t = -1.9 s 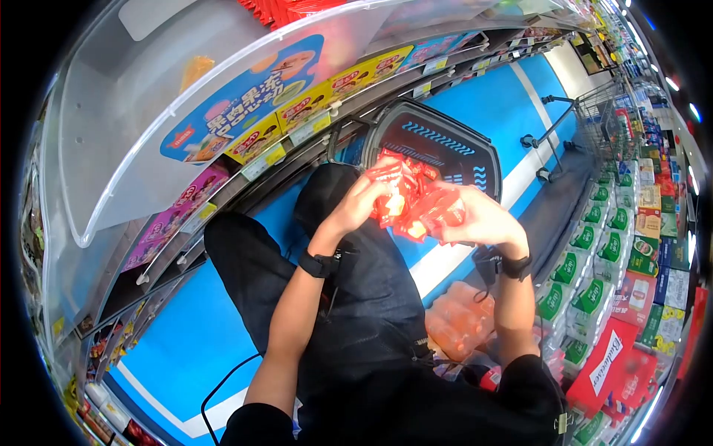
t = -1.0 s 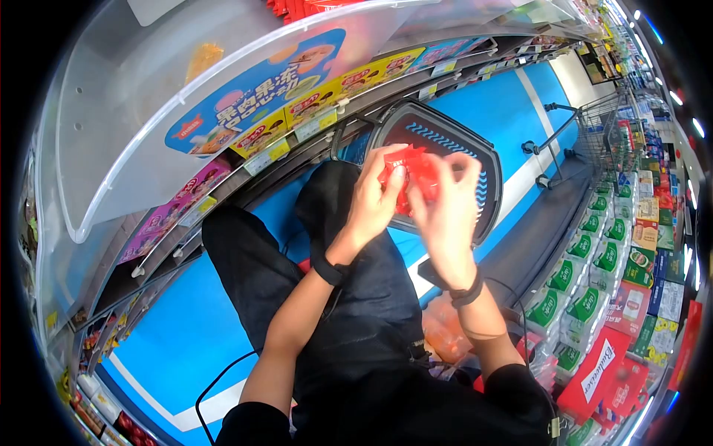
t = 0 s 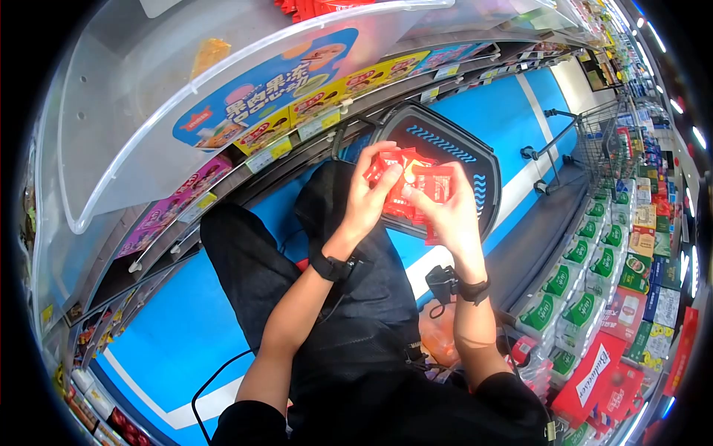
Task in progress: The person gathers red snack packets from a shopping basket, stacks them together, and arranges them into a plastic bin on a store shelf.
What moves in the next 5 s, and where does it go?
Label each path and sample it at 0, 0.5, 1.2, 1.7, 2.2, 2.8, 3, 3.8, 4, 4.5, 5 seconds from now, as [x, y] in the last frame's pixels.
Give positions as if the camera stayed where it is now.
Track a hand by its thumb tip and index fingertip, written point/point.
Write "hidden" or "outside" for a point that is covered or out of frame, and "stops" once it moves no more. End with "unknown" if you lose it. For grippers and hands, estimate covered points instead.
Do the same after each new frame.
stack of red snack packets: [408, 185] [414, 181] [384, 181] [398, 174] [404, 186] [404, 189] [405, 186] [404, 190] [404, 189] [414, 195] [405, 187]
left hand: [396, 164]/[393, 142] [396, 167]/[378, 140] [384, 167]/[358, 134] [405, 174]/[385, 133] [389, 164]/[397, 147] [396, 168]/[402, 155] [397, 165]/[400, 151] [409, 184]/[410, 157] [409, 186]/[407, 158] [419, 200]/[423, 170] [405, 177]/[394, 151]
right hand: [408, 188]/[428, 164] [438, 168]/[435, 162] [405, 195]/[395, 197] [396, 191]/[420, 187] [399, 202]/[423, 152] [419, 208]/[405, 177] [426, 199]/[445, 175] [393, 228]/[436, 158] [466, 226]/[469, 161] [466, 187]/[485, 151] [431, 188]/[439, 169]

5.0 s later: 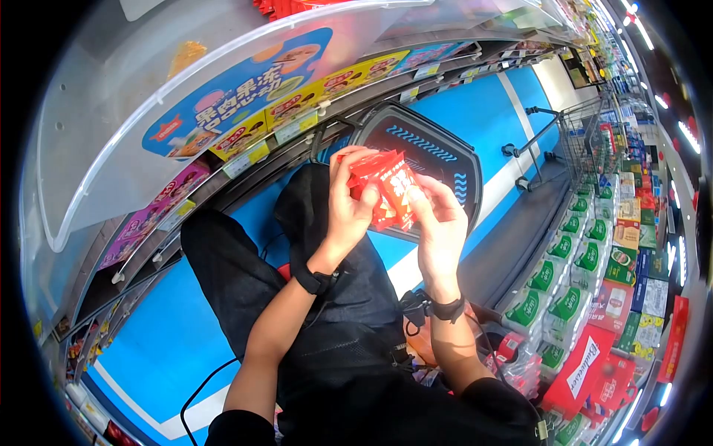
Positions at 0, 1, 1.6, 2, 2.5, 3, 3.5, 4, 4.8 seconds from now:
stack of red snack packets: [384, 190] [401, 192] [407, 140] [410, 135] [409, 121] [414, 124] [410, 122] [416, 176] [312, 191]
handful of red snack packets: hidden hidden hidden hidden hidden hidden [409, 165] [475, 199] [383, 205]
left hand: [384, 179]/[373, 153] [413, 208]/[376, 145] [409, 115]/[416, 124] [404, 112]/[418, 125] [403, 99]/[414, 113] [411, 103]/[419, 115] [411, 104]/[415, 112] [435, 166]/[410, 143] [294, 192]/[271, 159]
right hand: [410, 190]/[418, 171] [405, 210]/[419, 167] [439, 158]/[429, 162] [386, 188]/[399, 177] [376, 188]/[391, 177] [365, 186]/[369, 184] [415, 173]/[413, 168] [481, 216]/[481, 192] [345, 236]/[378, 192]

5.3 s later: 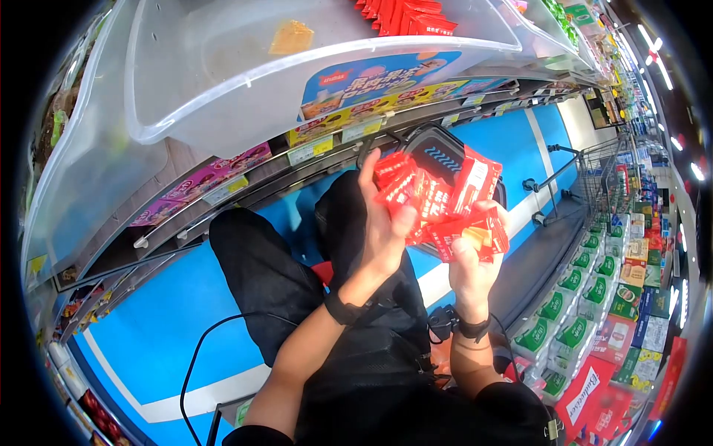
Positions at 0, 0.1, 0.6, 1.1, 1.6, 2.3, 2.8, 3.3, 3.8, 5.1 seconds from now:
stack of red snack packets: [408, 194] [413, 196] [397, 193] [398, 192] [412, 199] [419, 210] [386, 244] [411, 229] [444, 219] [451, 223]
handful of red snack packets: [472, 210] [477, 212] [463, 214] [485, 209] [496, 216] [511, 227] [427, 270] hidden hidden hidden
left hand: [418, 208]/[371, 149] [437, 230]/[380, 148] [413, 209]/[401, 166] [401, 196]/[395, 172] [414, 198]/[402, 172] [413, 190]/[411, 177] [373, 229]/[389, 228] [404, 206]/[412, 209] [442, 196]/[442, 213] [449, 210]/[448, 225]
right hand: [452, 241]/[478, 202] [456, 241]/[481, 201] [434, 255]/[465, 210] [454, 238]/[481, 205] [449, 244]/[418, 220] [487, 229]/[491, 210] [422, 261]/[417, 258] [434, 305]/[435, 300] [432, 277]/[437, 276] [429, 286]/[435, 284]

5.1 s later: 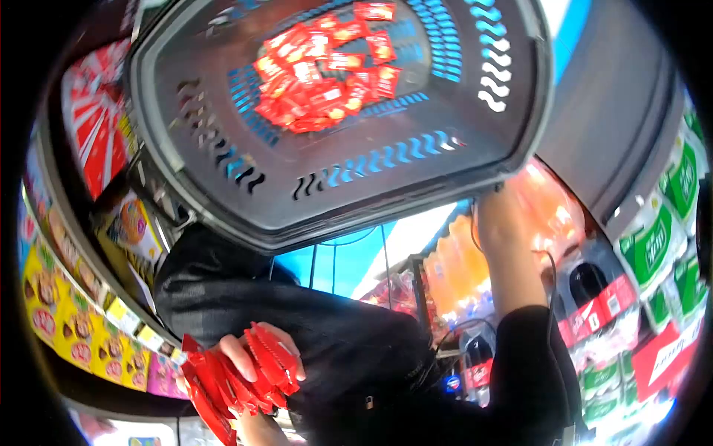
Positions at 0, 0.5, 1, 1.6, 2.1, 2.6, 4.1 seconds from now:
stack of red snack packets: [239, 377] [250, 365] [248, 358] [241, 358] [242, 359] [243, 371] [233, 380]
left hand: [214, 366]/[243, 370] [232, 377]/[264, 364] [219, 381]/[262, 371] [230, 367]/[253, 344] [260, 342]/[294, 341] [207, 362]/[243, 351] [218, 386]/[214, 359]
right hand: [467, 147]/[478, 133] [468, 152]/[478, 139] [467, 154]/[476, 142] [457, 159]/[466, 145] [447, 154]/[455, 142] [442, 171]/[446, 153] outside/[226, 445]

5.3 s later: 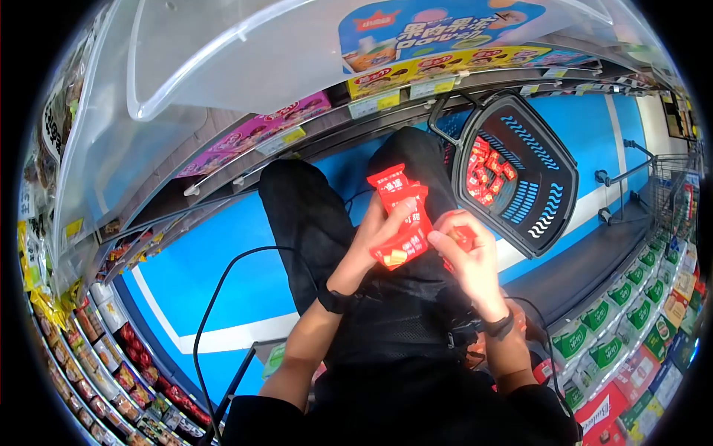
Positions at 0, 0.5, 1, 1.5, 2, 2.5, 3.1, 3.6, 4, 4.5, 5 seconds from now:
stack of red snack packets: [401, 217] [397, 213] [366, 218] [403, 210] [408, 205] [416, 218] [426, 218] [426, 217] [432, 210] [431, 212] [463, 226]
handful of red snack packets: [459, 242] [448, 257] [459, 250] [470, 243] [448, 228] [455, 232] [460, 232] hidden hidden hidden hidden
left hand: [409, 197]/[409, 189] [391, 196]/[405, 195] [349, 200]/[371, 196] [409, 202]/[400, 185] [423, 208]/[407, 186] [385, 186]/[408, 186] [404, 197]/[414, 188] [403, 205]/[395, 166] [439, 255]/[405, 154] [431, 266]/[412, 160] [477, 241]/[431, 146]
right hand: [433, 235]/[444, 230] [426, 268]/[436, 252] [391, 273]/[391, 259] [467, 220]/[468, 239] [433, 233]/[441, 211] [432, 218]/[434, 206] [450, 216]/[445, 192] [430, 238]/[451, 181] [428, 255]/[445, 174] [431, 257]/[444, 166] [460, 278]/[480, 168]

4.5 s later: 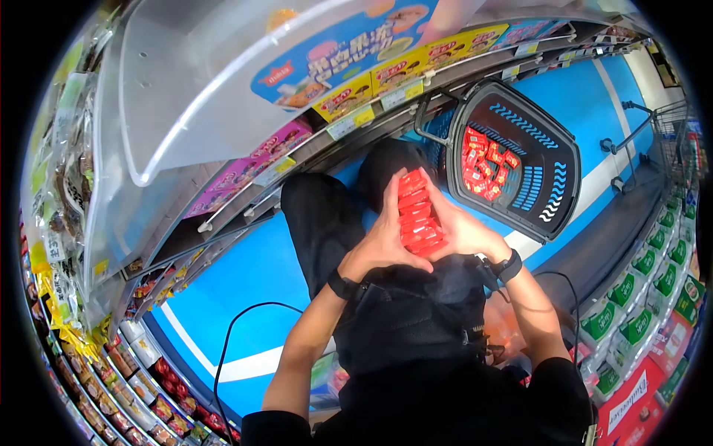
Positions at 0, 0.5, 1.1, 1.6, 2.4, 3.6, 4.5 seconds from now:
stack of red snack packets: [419, 214] [438, 222] hidden outside outside outside outside
left hand: [429, 266]/[391, 168] [451, 235]/[397, 153] unknown
right hand: [427, 258]/[424, 168] [440, 274]/[447, 164] unknown

